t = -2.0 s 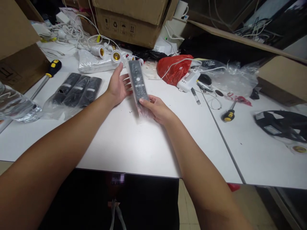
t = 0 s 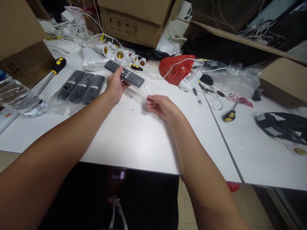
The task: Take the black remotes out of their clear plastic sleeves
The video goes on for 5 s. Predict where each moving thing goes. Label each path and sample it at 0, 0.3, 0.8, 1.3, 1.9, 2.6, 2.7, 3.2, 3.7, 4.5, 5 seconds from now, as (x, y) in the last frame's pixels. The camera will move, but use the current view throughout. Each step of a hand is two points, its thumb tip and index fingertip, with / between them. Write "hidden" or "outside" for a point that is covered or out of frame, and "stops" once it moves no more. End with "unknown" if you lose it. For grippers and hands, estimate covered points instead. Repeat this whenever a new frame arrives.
black remote: (125, 74) (122, 73) (123, 73) (123, 73) (123, 73) (125, 77) (125, 78) (121, 77) (126, 79) (131, 80) (130, 81)
clear plastic sleeve: (138, 87) (138, 87) (139, 88) (139, 87) (138, 86) (137, 87) (137, 87) (131, 85) (132, 85) stops
left hand: (122, 63)/(122, 70) (120, 61)/(121, 71) (121, 62)/(121, 70) (121, 65)/(122, 70) (119, 65)/(120, 69) (112, 58)/(119, 67) (108, 58)/(117, 66) (101, 62)/(112, 65) (106, 65)/(113, 69) (112, 64)/(114, 69) (111, 64)/(114, 72)
right hand: (147, 96)/(148, 99) (151, 90)/(154, 94) (151, 94)/(154, 95) (155, 89)/(155, 88) (156, 90)/(152, 85) (154, 94)/(155, 94) (154, 93)/(156, 93) (153, 95)/(154, 95) (155, 95)/(157, 95) (159, 94)/(161, 94) (156, 94)/(158, 94)

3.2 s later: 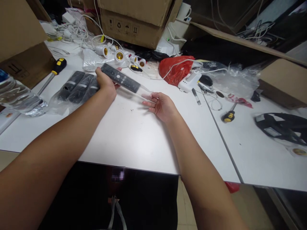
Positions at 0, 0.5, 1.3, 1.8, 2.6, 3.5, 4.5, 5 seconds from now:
black remote: (121, 78) (126, 80) (131, 81) (130, 82) (134, 82) (137, 86) (144, 98) (143, 98)
clear plastic sleeve: (131, 86) (132, 85) (135, 84) (134, 85) (137, 85) (140, 87) (143, 95) (143, 94)
left hand: (101, 63)/(112, 66) (106, 66)/(113, 70) (112, 65)/(114, 70) (111, 65)/(114, 73) (120, 61)/(121, 70) (124, 62)/(123, 73) (136, 73)/(133, 80) (133, 72)/(131, 79)
right hand: (152, 96)/(153, 95) (155, 95)/(157, 95) (158, 95)/(160, 94) (156, 95)/(157, 95) (156, 97)/(156, 95) (157, 85)/(152, 91) (144, 96)/(142, 97) (143, 98)/(141, 99)

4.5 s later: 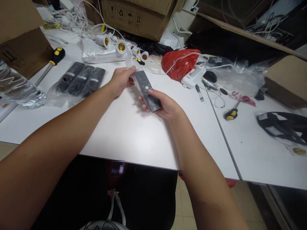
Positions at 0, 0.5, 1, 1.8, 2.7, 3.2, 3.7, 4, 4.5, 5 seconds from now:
black remote: (147, 91) (146, 91) (146, 94) (145, 95) (191, 91) (193, 95) (196, 103) stops
clear plastic sleeve: (145, 89) (145, 88) (142, 86) (132, 78) hidden hidden (136, 91) (138, 92) (146, 84) (145, 85)
left hand: (138, 65)/(135, 73) (136, 64)/(133, 72) (139, 70)/(135, 71) (122, 59)/(124, 64) unknown
right hand: (147, 90)/(144, 91) (145, 92)/(143, 93) (144, 93)/(143, 95) (141, 96)/(143, 97) (184, 97)/(196, 92) (188, 99)/(195, 98) (171, 82)/(170, 84) (146, 97)/(149, 98) (163, 83)/(168, 88) (169, 81)/(171, 89)

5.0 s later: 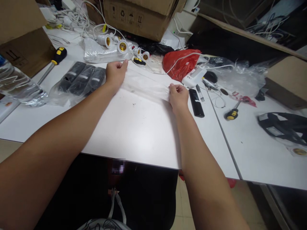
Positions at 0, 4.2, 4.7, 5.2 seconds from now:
clear plastic sleeve: (146, 85) (154, 86) stops
left hand: (126, 60)/(125, 71) (134, 74)/(133, 69) (133, 74)/(132, 68) (130, 72)/(130, 68)
right hand: (170, 81)/(171, 89) (178, 84)/(179, 89) (176, 85)/(177, 89) (176, 80)/(175, 88)

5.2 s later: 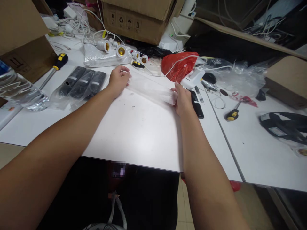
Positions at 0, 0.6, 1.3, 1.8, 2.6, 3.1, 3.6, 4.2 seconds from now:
left hand: (129, 76)/(129, 72) (129, 72)/(127, 71) (130, 73)/(128, 72) (129, 73)/(128, 71) (128, 67)/(124, 70) (136, 72)/(128, 78) (135, 73)/(125, 80) (133, 70)/(132, 77)
right hand: (174, 82)/(173, 90) (161, 92)/(166, 98) (160, 94)/(166, 100) (160, 93)/(166, 99) (165, 93)/(167, 96) (162, 95)/(164, 99) (163, 95)/(163, 98) (159, 97)/(157, 99)

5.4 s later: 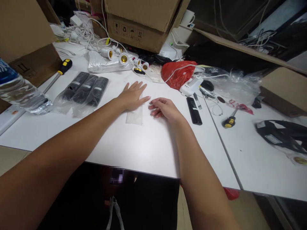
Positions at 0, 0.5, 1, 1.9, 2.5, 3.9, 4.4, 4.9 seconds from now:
black remote in clear sleeve: (96, 93) (96, 93) (100, 95) (106, 101) (157, 96) (162, 100) (160, 101) (163, 104)
left hand: (149, 97)/(146, 86) (153, 98)/(146, 85) (121, 88)/(116, 77) (122, 84)/(115, 84) (147, 68)/(144, 81) (151, 73)/(146, 84) (151, 77)/(146, 82) (151, 75)/(145, 86)
right hand: (152, 103)/(151, 104) (155, 102)/(152, 102) (158, 100)/(155, 100) (158, 96)/(154, 100) (159, 107)/(153, 102) (160, 105)/(150, 104) (159, 103)/(149, 104) (158, 103)/(153, 103)

